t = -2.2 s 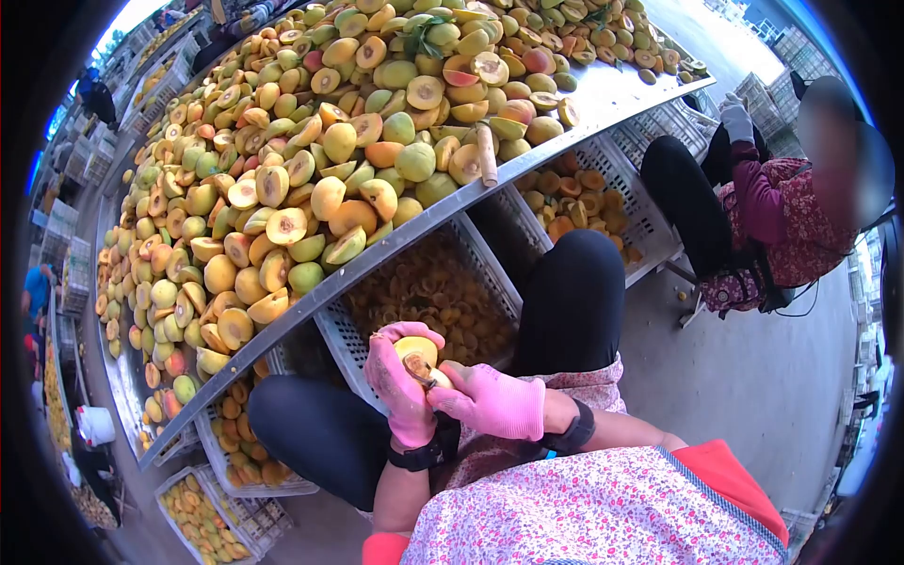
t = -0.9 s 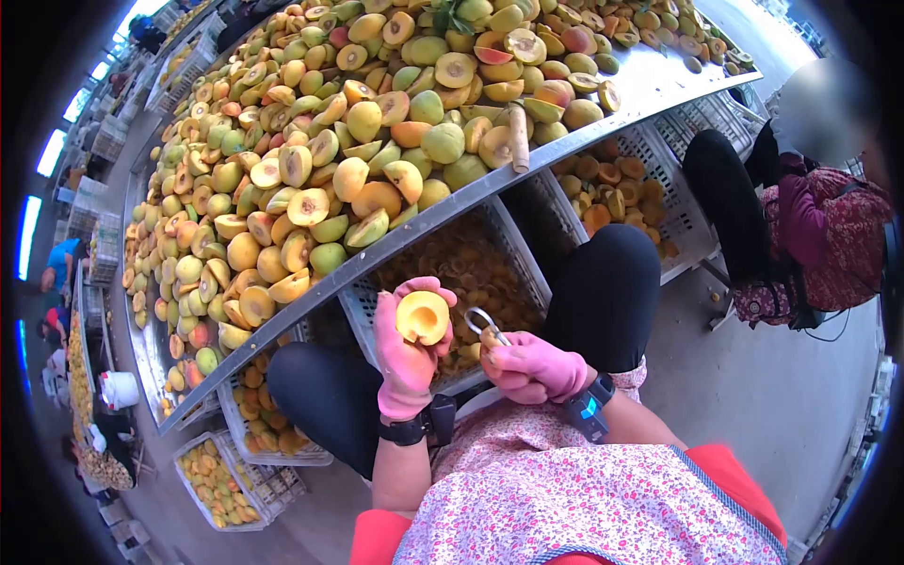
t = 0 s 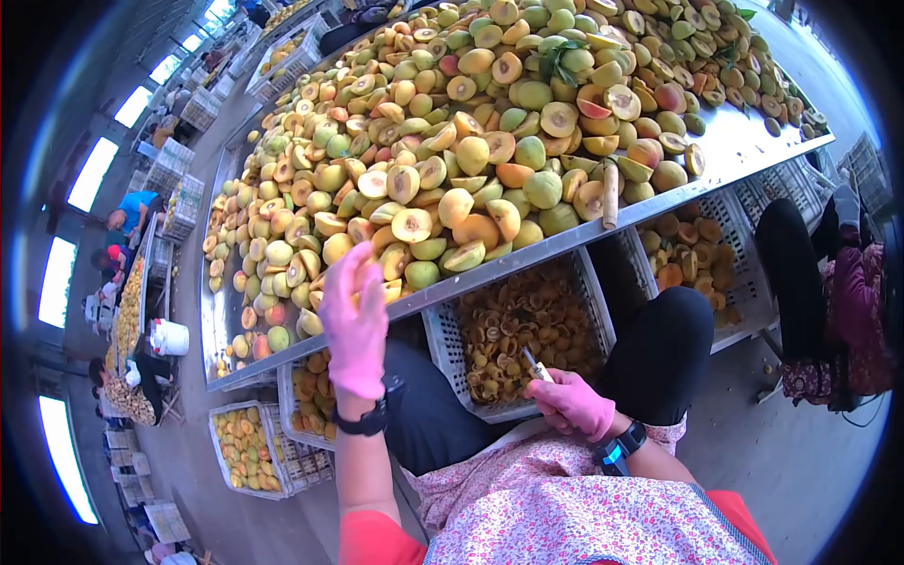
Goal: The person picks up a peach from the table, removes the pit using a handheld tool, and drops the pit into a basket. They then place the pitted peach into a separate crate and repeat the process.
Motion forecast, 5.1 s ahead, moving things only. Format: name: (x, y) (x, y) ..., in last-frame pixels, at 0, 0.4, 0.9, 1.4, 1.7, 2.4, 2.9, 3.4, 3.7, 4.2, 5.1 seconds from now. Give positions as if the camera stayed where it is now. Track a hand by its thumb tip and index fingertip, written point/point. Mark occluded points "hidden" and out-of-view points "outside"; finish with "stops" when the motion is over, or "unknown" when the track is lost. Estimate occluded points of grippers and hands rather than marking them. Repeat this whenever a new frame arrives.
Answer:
metal loop pitting tool with wooden handle: (538, 369) (542, 369) (538, 364) (523, 370) (527, 371) (526, 394) (539, 404) (551, 363) (549, 365) (536, 376) (516, 344)
yellow peach half: (504, 219) (502, 202) (482, 343) (504, 356) (512, 355) (523, 366) (517, 359) (319, 411) (319, 432) hidden hidden
yellow peach half: (411, 225) (411, 225) (411, 225) (411, 225) (411, 225) (411, 225) (411, 225) (411, 225) (411, 225) (411, 225) (498, 316)
peach pit with flesh: hidden hidden hidden hidden hidden hidden (538, 389) (549, 345) (540, 352) hidden hidden
left hand: (377, 271)/(364, 249) (508, 224)/(505, 201) (448, 326)/(480, 314) (460, 344)/(501, 330) (472, 350)/(507, 331) (495, 357)/(525, 340) (479, 334)/(527, 334) (286, 424)/(299, 387) (300, 430)/(279, 429) (394, 231)/(377, 212) (467, 289)/(497, 291)
right hand: (532, 383)/(538, 396) (536, 384)/(536, 394) (537, 383)/(537, 381) (517, 391)/(529, 369) (520, 391)/(530, 373) (524, 401)/(521, 425) (551, 414)/(550, 438) (542, 385)/(546, 357) (547, 382)/(559, 371) (531, 394)/(550, 392) (513, 368)/(529, 362)

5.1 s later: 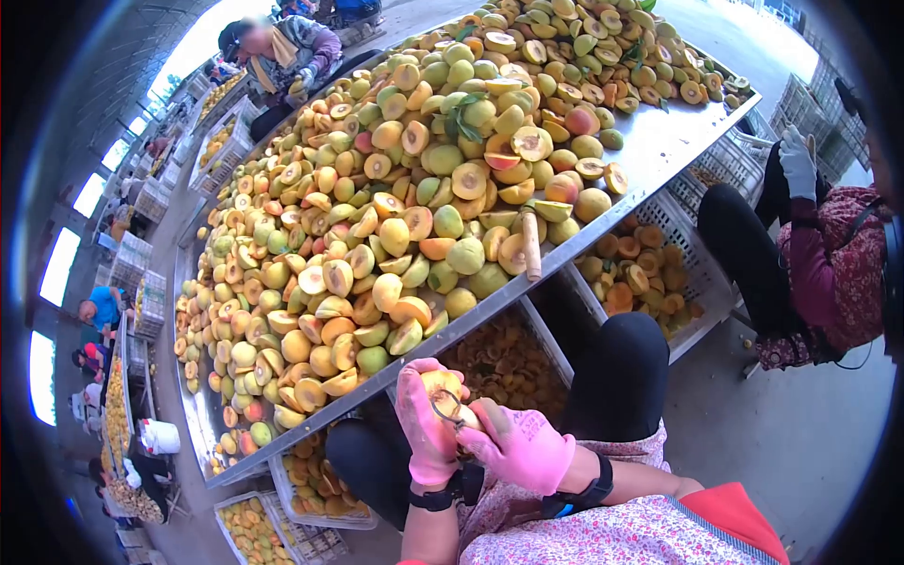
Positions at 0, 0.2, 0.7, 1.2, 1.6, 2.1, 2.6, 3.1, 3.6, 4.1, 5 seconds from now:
metal loop pitting tool with wooden handle: (462, 414) (464, 412) (470, 422) (476, 429) (477, 429) (469, 460) (497, 465) (500, 427) (491, 430) (488, 418) (522, 408)
yellow peach half: (442, 390) (443, 402) (455, 407) (463, 415) (457, 419) (456, 445) (481, 446) (401, 430) hidden hidden hidden
left hand: (405, 374)/(437, 368) (404, 387)/(438, 378) (416, 394)/(451, 388) (418, 400)/(460, 395) (408, 431)/(441, 391) (419, 431)/(464, 427) (444, 427)/(498, 433) (407, 420)/(397, 410) (282, 507)/(259, 507) (280, 437)/(260, 423) (416, 303)/(442, 301)
right hand: (461, 437)/(479, 426) (462, 433)/(480, 421) (465, 440)/(482, 426) (475, 447)/(492, 432) (476, 447)/(487, 439) (469, 476)/(471, 472) (505, 459)/(512, 489) (501, 445)/(500, 446) (494, 443)/(502, 446) (488, 435)/(496, 437) (525, 422)/(515, 428)

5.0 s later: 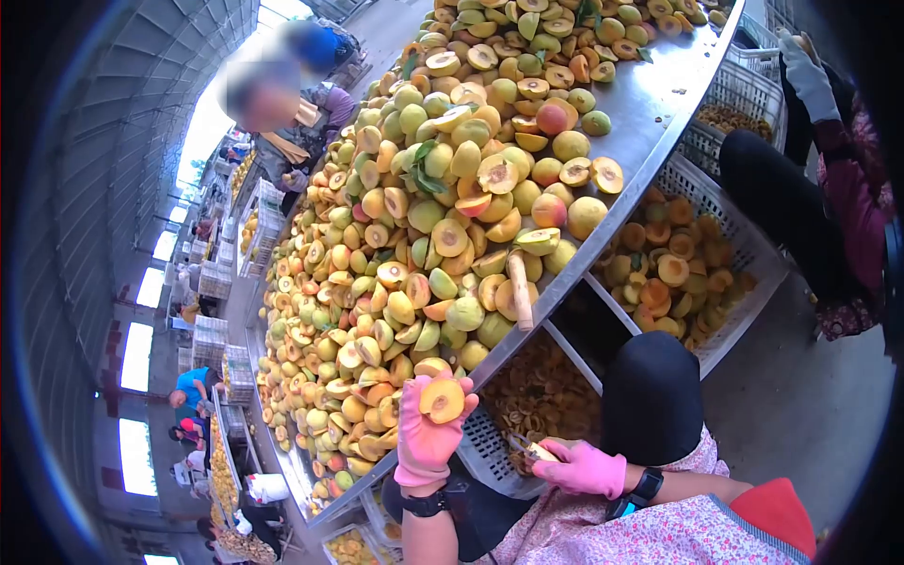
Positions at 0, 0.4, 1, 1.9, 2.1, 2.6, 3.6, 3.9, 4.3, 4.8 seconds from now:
metal loop pitting tool with wooden handle: (535, 452) (525, 437) (469, 440) (482, 452) (485, 449) (498, 445) (472, 442) (462, 455) stops
yellow peach half: (442, 400) (467, 410) (447, 434) (445, 447) (453, 444) (475, 443) (441, 442) (437, 455) stops
left hand: (406, 387)/(429, 380) (435, 394)/(454, 378) (417, 425)/(433, 411) (418, 440)/(442, 429) (425, 432)/(451, 422) (443, 419)/(488, 419) (411, 434)/(435, 420) (399, 443)/(437, 430) (406, 449)/(436, 440) (403, 446)/(439, 443)
right hand: (534, 468)/(533, 468) (521, 461)/(533, 442) (471, 462)/(484, 447) (480, 473)/(495, 459) (485, 471)/(496, 455) (507, 462)/(509, 448) (483, 462)/(482, 442) (468, 474)/(473, 453) (467, 481)/(472, 466) (468, 481)/(473, 463)

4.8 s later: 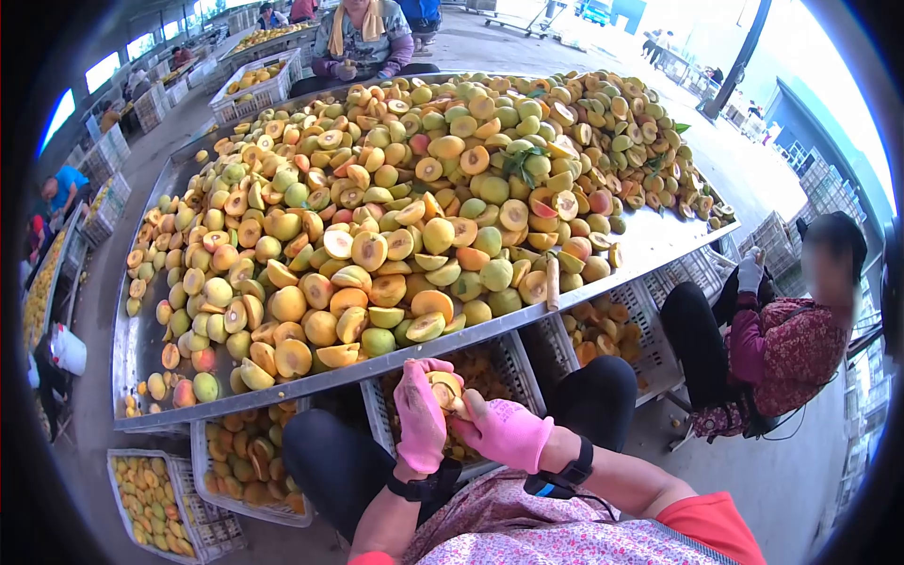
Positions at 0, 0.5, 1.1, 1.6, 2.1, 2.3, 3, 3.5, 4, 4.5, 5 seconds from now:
metal loop pitting tool with wooden handle: (456, 404) (456, 399) (453, 394) (445, 398) (475, 381) (456, 376) (473, 429) (467, 388) (461, 393) (467, 395) (478, 397)
yellow peach half: (444, 391) (445, 387) (443, 378) (438, 383) (429, 382) (438, 373) (456, 371) (450, 375) (454, 376) (464, 373) (472, 387)
left hand: (412, 359)/(451, 372) (414, 352)/(446, 367) (426, 359)/(440, 359) (417, 356)/(440, 366) (410, 354)/(436, 363) (422, 360)/(442, 359) (456, 366)/(456, 354) (413, 346)/(456, 356) (437, 352)/(457, 361) (445, 349)/(465, 359) (461, 349)/(483, 370)
right hand: (453, 428)/(468, 408) (453, 422)/(468, 405) (448, 415)/(460, 409) (441, 421)/(455, 407) (458, 396)/(465, 382) (447, 394)/(449, 355) (461, 445)/(463, 422) (461, 406)/(480, 399) (455, 407)/(471, 403) (460, 406)/(469, 409) (478, 400)/(486, 431)

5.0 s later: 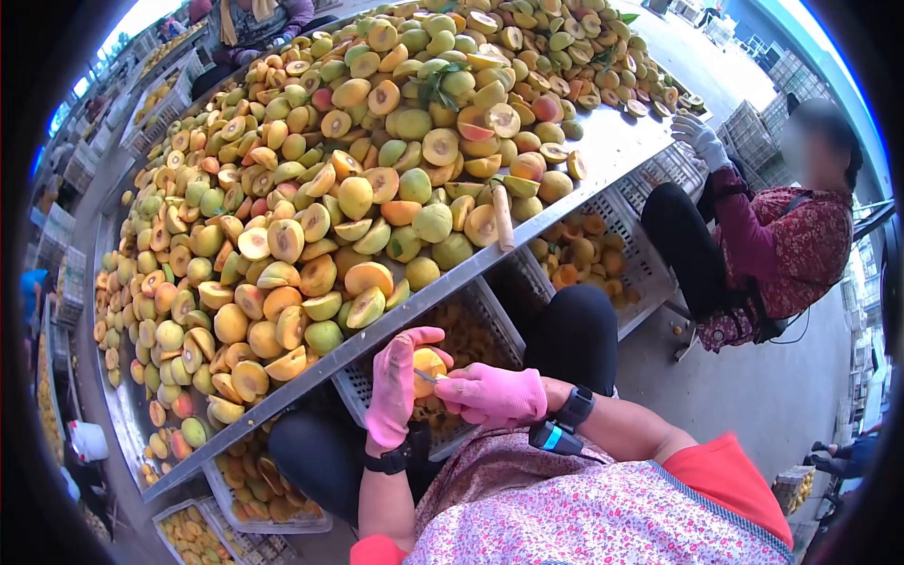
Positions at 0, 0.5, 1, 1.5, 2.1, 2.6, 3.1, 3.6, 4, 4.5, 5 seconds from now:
metal loop pitting tool with wooden handle: (438, 379) (444, 403) (470, 413) (498, 426) (453, 415) (453, 432) (462, 383) (454, 391) (442, 360) (441, 368) (450, 373)
yellow peach half: (427, 371) (435, 390) (462, 397) (442, 386) hidden hidden hidden hidden hidden hidden hidden
yellow peach half: (285, 240) (285, 240) (285, 240) (285, 240) (285, 240) (285, 240) (285, 240) (285, 242) (388, 340) (419, 361) (434, 356)
peach pit with flesh: hidden hidden hidden (482, 418) (435, 410) (444, 405) hidden hidden hidden hidden hidden
left hand: (400, 335)/(439, 344) (422, 359)/(450, 377) (443, 362)/(466, 377) (391, 349)/(452, 357) (322, 437)/(303, 416) (449, 410)/(439, 394) (326, 321)/(316, 291) (296, 250)/(282, 218) (352, 314)/(389, 301) (388, 347)/(413, 326) (404, 344)/(432, 330)
right hand: (437, 384)/(457, 414) (450, 399)/(466, 431) (478, 407)/(490, 440) (514, 437)/(513, 451) (456, 423)/(461, 435) (458, 455)/(453, 447) (460, 398)/(466, 406) (453, 408)/(459, 412) (446, 385)/(452, 368) (443, 389)/(457, 373) (455, 387)/(456, 384)

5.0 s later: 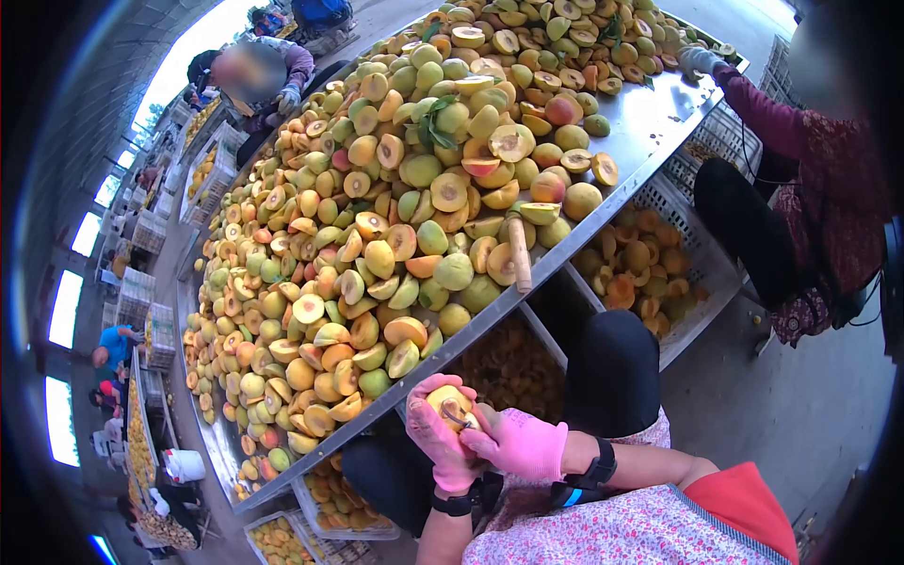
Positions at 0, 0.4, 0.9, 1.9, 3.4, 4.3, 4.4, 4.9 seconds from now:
metal loop pitting tool with wooden handle: (466, 420) (470, 417) (474, 416) (481, 450) (507, 438) (487, 436) (468, 446) (462, 443)
yellow peach half: (449, 407) (452, 407) (454, 412) (466, 440) (329, 507) hidden hidden hidden
yellow peach half with leaf bit: hidden hidden hidden hidden hidden (331, 394) (362, 409) (440, 433)
left hand: (405, 407)/(446, 384) (415, 411)/(452, 380) (444, 480)/(432, 452) (400, 428)/(461, 417) (288, 501)/(309, 487) (326, 398)/(330, 380) (351, 413)/(359, 389) (401, 425)/(425, 405)
right hand: (465, 435)/(477, 427) (466, 431)/(473, 430) (472, 427)/(483, 439) (477, 467)/(486, 450) (508, 461)/(506, 422) (486, 457)/(493, 437) (469, 467)/(473, 445) (466, 466)/(475, 445)

